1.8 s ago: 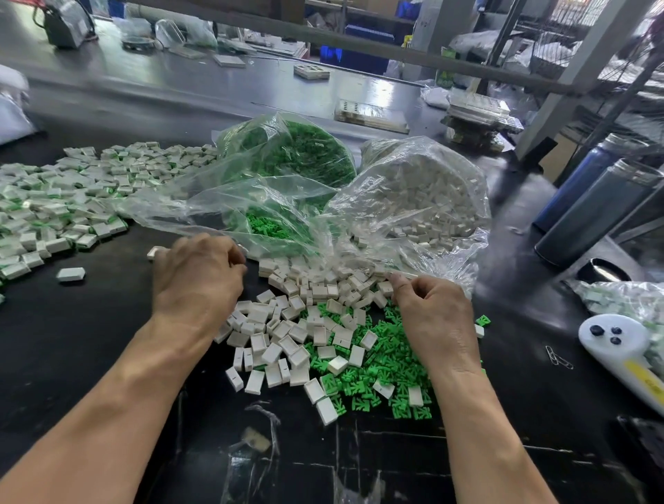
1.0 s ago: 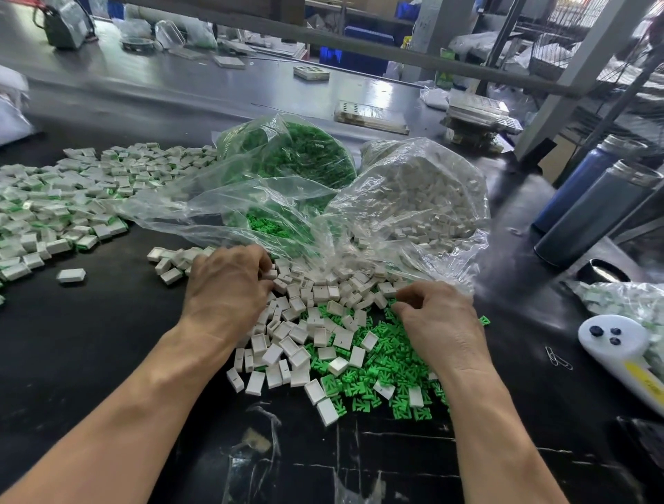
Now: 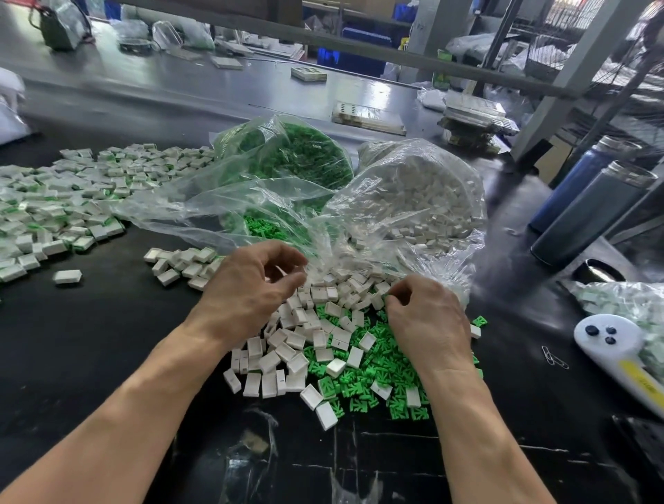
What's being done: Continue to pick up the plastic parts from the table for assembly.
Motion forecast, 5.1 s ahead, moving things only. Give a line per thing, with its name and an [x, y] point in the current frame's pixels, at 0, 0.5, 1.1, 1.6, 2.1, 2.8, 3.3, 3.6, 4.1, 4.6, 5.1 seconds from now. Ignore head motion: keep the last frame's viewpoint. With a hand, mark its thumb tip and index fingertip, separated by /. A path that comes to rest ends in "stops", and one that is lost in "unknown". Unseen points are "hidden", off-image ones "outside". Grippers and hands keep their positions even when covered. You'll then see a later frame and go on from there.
white plastic housing: [297, 270] [329, 272] [327, 270] [329, 276] [332, 277] [327, 280] [326, 277] [326, 275] [326, 274] [329, 284] [331, 279]
green plastic clip: hidden [347, 270] [345, 272] [343, 273] [344, 274] [338, 279] stops
left hand: [305, 279]/[307, 263] [333, 285]/[334, 265] [336, 282]/[333, 262] [338, 287]/[335, 268] [341, 289]/[336, 269] [325, 290]/[333, 275] [325, 284]/[330, 275] [325, 282]/[330, 274] [329, 283]/[333, 275] [324, 288]/[332, 284] [328, 285]/[331, 278]
right hand: [392, 288]/[391, 293] [349, 278]/[348, 266] [350, 277]/[349, 270] [351, 275]/[350, 271] [351, 272]/[349, 275] [338, 287]/[339, 280] [336, 285]/[338, 281] [337, 281]/[339, 279] [334, 282]/[335, 279] [340, 292]/[335, 292] [338, 291]/[333, 288]

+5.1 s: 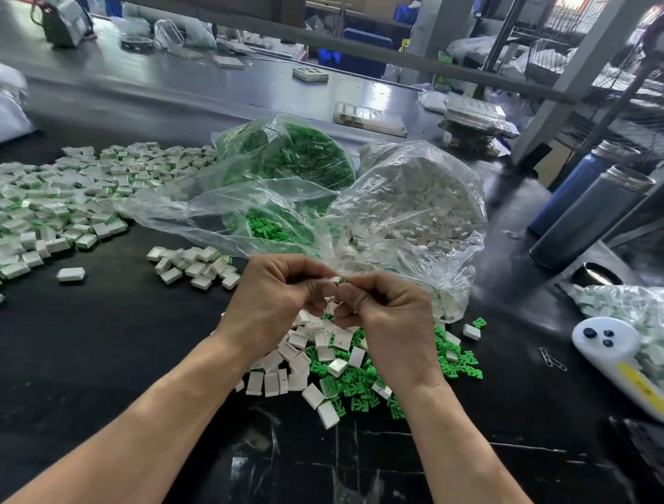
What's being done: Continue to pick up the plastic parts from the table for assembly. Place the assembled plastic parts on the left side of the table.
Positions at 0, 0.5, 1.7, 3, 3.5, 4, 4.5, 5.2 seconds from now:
white plastic housing: [334, 280] [343, 280] [364, 283] [341, 275] [326, 278] [216, 254] hidden hidden
green plastic clip: [342, 280] [355, 280] [371, 283] [350, 269] hidden hidden hidden hidden
left hand: [331, 285]/[334, 278] [349, 286]/[347, 278] [370, 291]/[368, 287] [355, 286]/[345, 265] [339, 285]/[333, 271] [228, 249]/[221, 241] [203, 256]/[196, 244] [274, 306]/[253, 303]
right hand: [341, 291]/[336, 289] [381, 253]/[339, 289] [375, 267]/[334, 268] [355, 267]/[348, 276] [361, 267]/[356, 282] [377, 273]/[377, 288] [404, 291]/[406, 300] [376, 307]/[384, 310]

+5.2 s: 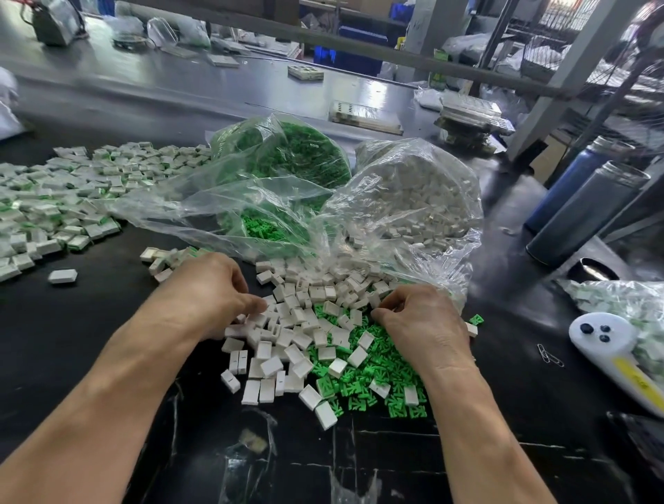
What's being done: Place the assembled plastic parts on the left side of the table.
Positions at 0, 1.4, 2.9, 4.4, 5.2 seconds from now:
white plastic housing: hidden [320, 267] [326, 272] [330, 277] [330, 283]
left hand: [269, 305]/[248, 303] [321, 272]/[321, 255] [330, 279]/[332, 270] [330, 284]/[337, 277] [328, 290]/[333, 288]
right hand: [372, 305]/[381, 308] [351, 282]/[348, 269] [336, 283]/[340, 272] [341, 286]/[338, 282] [338, 291]/[337, 292]

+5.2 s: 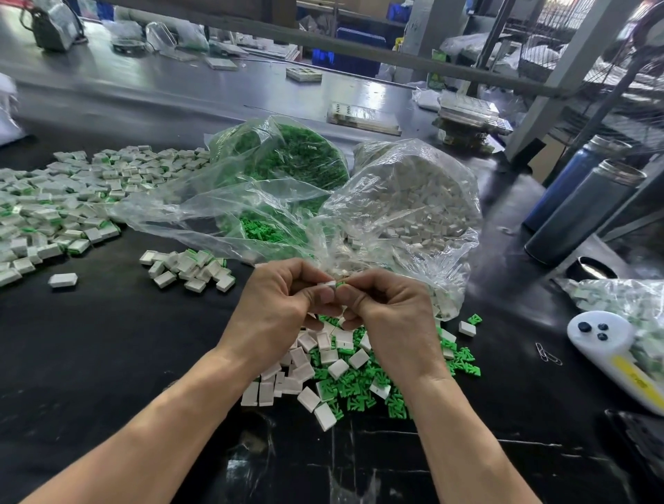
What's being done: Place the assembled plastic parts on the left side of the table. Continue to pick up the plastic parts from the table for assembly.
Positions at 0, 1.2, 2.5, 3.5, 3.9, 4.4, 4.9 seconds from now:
white plastic housing: [328, 285] [359, 283] [358, 285] [333, 266] [334, 268] [311, 279] hidden
green plastic clip: [339, 284] [369, 283] [367, 285] [340, 267] [342, 268] hidden hidden
left hand: [326, 291]/[331, 289] [362, 292]/[361, 284] [364, 291]/[365, 288] [335, 272]/[337, 263] [336, 273]/[339, 263] [323, 284]/[317, 273] [234, 265]/[226, 263]
right hand: [336, 292]/[335, 293] [371, 261]/[333, 289] [373, 264]/[335, 260] [345, 268]/[341, 270] [346, 267]/[342, 274] [353, 271]/[349, 283] [384, 283]/[388, 304]

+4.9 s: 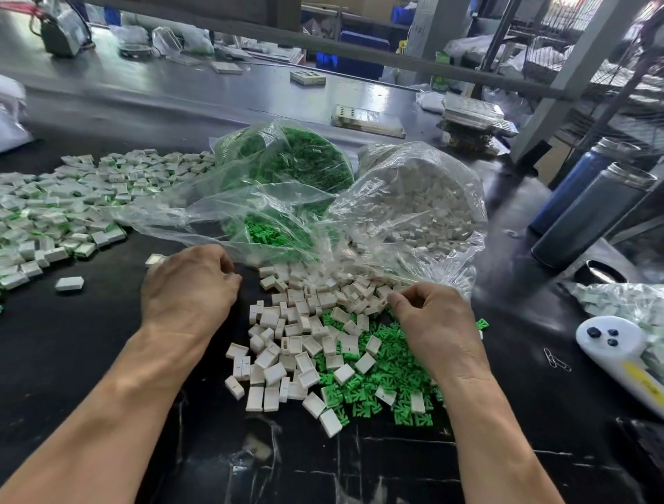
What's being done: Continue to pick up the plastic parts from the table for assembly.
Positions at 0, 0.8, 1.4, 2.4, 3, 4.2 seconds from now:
green plastic clip: hidden hidden hidden [363, 276] [362, 274] [348, 275]
left hand: [239, 269]/[231, 267] [280, 290]/[258, 296] [277, 298]/[268, 297] [331, 291]/[331, 273] [334, 275]/[331, 265] [338, 282]/[334, 271]
right hand: [389, 287]/[394, 308] [385, 308]/[403, 311] [407, 298]/[404, 307] [372, 276]/[367, 279] [357, 283]/[358, 276] [356, 278]/[352, 274]

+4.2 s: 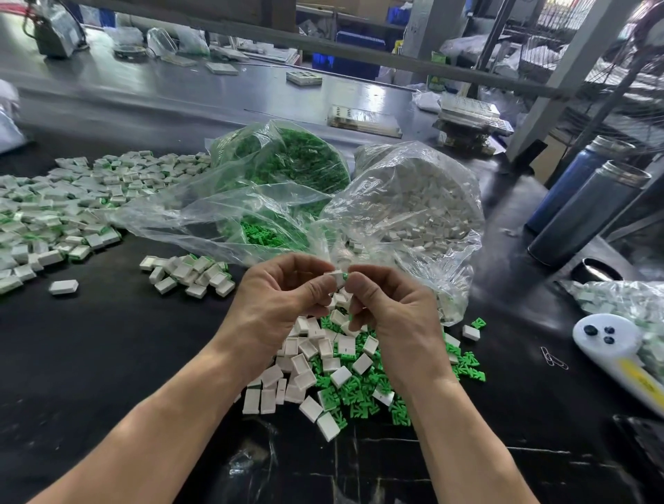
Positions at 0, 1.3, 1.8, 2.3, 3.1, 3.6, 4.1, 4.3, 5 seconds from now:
white plastic housing: [334, 276] [335, 289] [357, 284] [368, 288] hidden hidden [345, 283] [337, 281] [309, 276]
green plastic clip: [344, 275] hidden [367, 282] [377, 288] hidden hidden [355, 281] hidden hidden
left hand: [334, 283]/[330, 272] [333, 299]/[344, 282] [361, 295]/[361, 280] [367, 295]/[366, 284] [363, 295]/[360, 296] [362, 293]/[360, 295] [353, 293]/[348, 277] [345, 291]/[342, 274] [321, 283]/[320, 267]
right hand: [352, 279]/[348, 275] [342, 289]/[339, 301] [373, 260]/[331, 298] [377, 265]/[338, 285] [372, 268]/[325, 267] [370, 268]/[324, 272] [377, 255]/[339, 288] [349, 270]/[340, 283] [364, 275]/[360, 293]

